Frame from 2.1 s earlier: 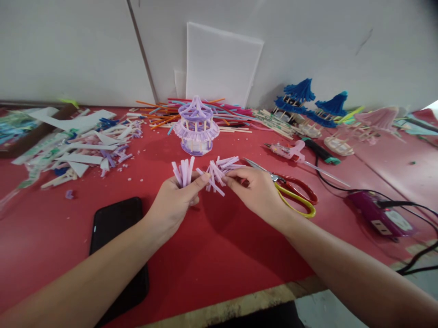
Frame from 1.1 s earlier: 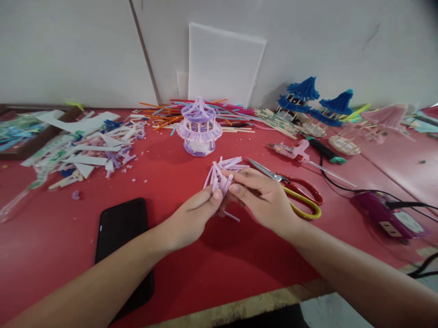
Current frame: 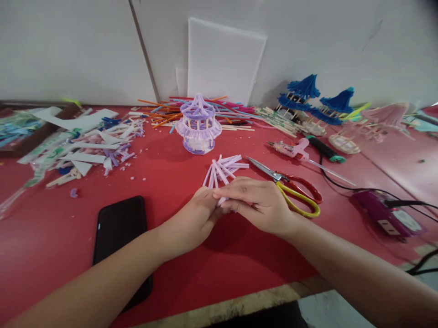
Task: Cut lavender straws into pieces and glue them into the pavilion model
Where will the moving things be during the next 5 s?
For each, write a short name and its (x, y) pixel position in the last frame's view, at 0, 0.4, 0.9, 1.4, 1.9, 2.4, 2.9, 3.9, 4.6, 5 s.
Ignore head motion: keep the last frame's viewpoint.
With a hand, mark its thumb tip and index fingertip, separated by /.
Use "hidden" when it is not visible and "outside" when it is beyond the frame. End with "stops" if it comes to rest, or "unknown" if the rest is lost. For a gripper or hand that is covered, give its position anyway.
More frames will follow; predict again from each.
bundle of lavender straws: (222, 200) (221, 198) (228, 209) (232, 193) (213, 180) (208, 175) (229, 198) (224, 189) (229, 203) (230, 210)
left hand: (226, 205)/(234, 210) (226, 206)/(233, 212) (227, 214)/(232, 222) (232, 193)/(235, 203) (226, 187)/(223, 191) (220, 187)/(226, 186) (233, 197)/(234, 212) (226, 193)/(230, 205) (230, 202)/(229, 219) (239, 216)/(246, 231)
right hand: (224, 204)/(208, 196) (222, 207)/(214, 189) (223, 212)/(215, 216) (230, 175)/(235, 185) (227, 191)/(231, 173) (226, 194)/(229, 191) (236, 193)/(226, 201) (235, 199)/(224, 183) (230, 208)/(229, 202) (233, 215)/(226, 204)

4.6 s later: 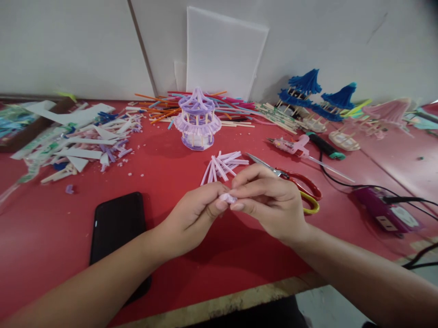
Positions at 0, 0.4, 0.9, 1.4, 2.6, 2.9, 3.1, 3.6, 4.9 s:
bundle of lavender straws: (228, 199) (229, 206) (232, 204) (194, 166) (205, 173) (223, 192) (224, 194) (229, 211) (230, 213)
left hand: (229, 198)/(228, 215) (238, 212)/(245, 227) (233, 208)/(238, 231) (201, 164)/(206, 190) (207, 176)/(216, 196) (224, 198)/(228, 216) (223, 198)/(230, 215) (228, 211)/(225, 237) (230, 209)/(229, 233)
right hand: (229, 203)/(228, 197) (232, 211)/(225, 199) (236, 212)/(226, 193) (222, 194)/(226, 193) (229, 191)/(229, 186) (231, 198)/(223, 190) (230, 200)/(222, 195) (230, 223)/(220, 193) (235, 217)/(223, 209)

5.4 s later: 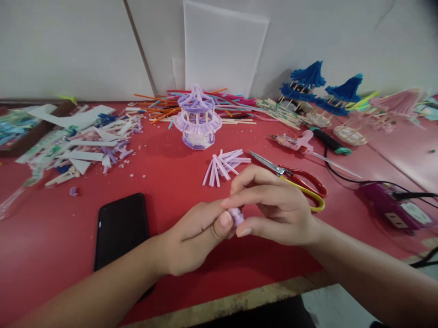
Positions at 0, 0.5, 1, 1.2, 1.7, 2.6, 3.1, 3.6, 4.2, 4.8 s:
bundle of lavender straws: (236, 216) (232, 213) (223, 207) (217, 177) (205, 166) (238, 190) (234, 184) (210, 169) (191, 158) (227, 174)
left hand: (235, 215)/(231, 239) (236, 207)/(223, 232) (232, 197)/(223, 221) (207, 165)/(213, 175) (216, 170)/(228, 177) (239, 203)/(232, 231) (225, 198)/(231, 208) (214, 181)/(221, 201) (197, 170)/(202, 192) (226, 184)/(224, 203)
right hand: (238, 236)/(224, 211) (233, 215)/(233, 217) (228, 202)/(240, 209) (240, 177)/(248, 187) (225, 188)/(229, 201) (240, 189)/(229, 190) (223, 199)/(222, 179) (300, 185)/(305, 190) (293, 188)/(313, 193) (242, 175)/(221, 164)

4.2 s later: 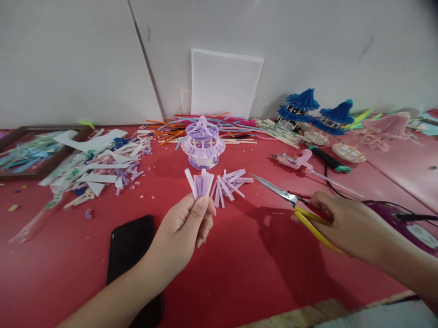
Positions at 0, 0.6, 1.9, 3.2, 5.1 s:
bundle of lavender straws: (201, 185) (234, 200) (232, 206) (230, 212) (207, 191)
left hand: (206, 197)/(211, 217) (233, 209)/(232, 227) (222, 205)/(227, 211) (230, 214)/(228, 231) (207, 195)/(214, 201)
right hand: (298, 209)/(318, 214) (248, 203)/(229, 193) (251, 200)/(242, 207) (236, 212)/(227, 211) unknown

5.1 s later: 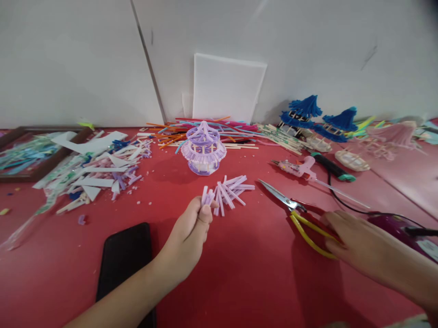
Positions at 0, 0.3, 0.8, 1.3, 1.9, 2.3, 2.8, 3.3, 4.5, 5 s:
bundle of lavender straws: (207, 199) (206, 200) (177, 197) (161, 190) (159, 190) (151, 185) (145, 183) (147, 182) (143, 186) (156, 191)
scissors with red and yellow handles: hidden (304, 210) (274, 241) (218, 224) (206, 209) (194, 198) (185, 191) (184, 187) (184, 185) (281, 198)
left hand: (207, 203)/(214, 209) (204, 203)/(212, 215) (179, 197)/(187, 208) (166, 191)/(161, 214) (163, 193)/(164, 204) (155, 189)/(153, 200) (151, 186)/(152, 196) (151, 187)/(154, 195) (148, 187)/(145, 195) (159, 185)/(165, 194)

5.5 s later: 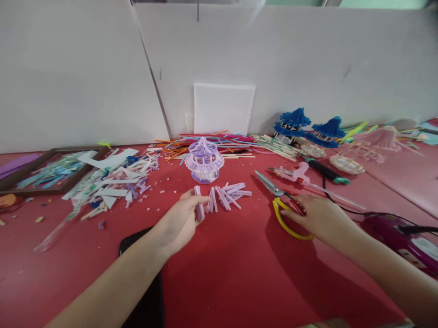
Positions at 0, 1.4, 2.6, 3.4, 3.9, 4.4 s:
bundle of lavender straws: (199, 204) (215, 208) (227, 217) (233, 197) hidden hidden
left hand: (208, 199)/(202, 195) (223, 210)/(220, 219) (228, 223)/(230, 228) (193, 192)/(188, 188) (238, 224)/(209, 186) (217, 200)/(220, 192)
right hand: (283, 206)/(292, 211) (224, 214)/(226, 210) (222, 219)/(222, 213) (241, 197)/(237, 187) (228, 216)/(228, 180) (227, 201)/(219, 193)

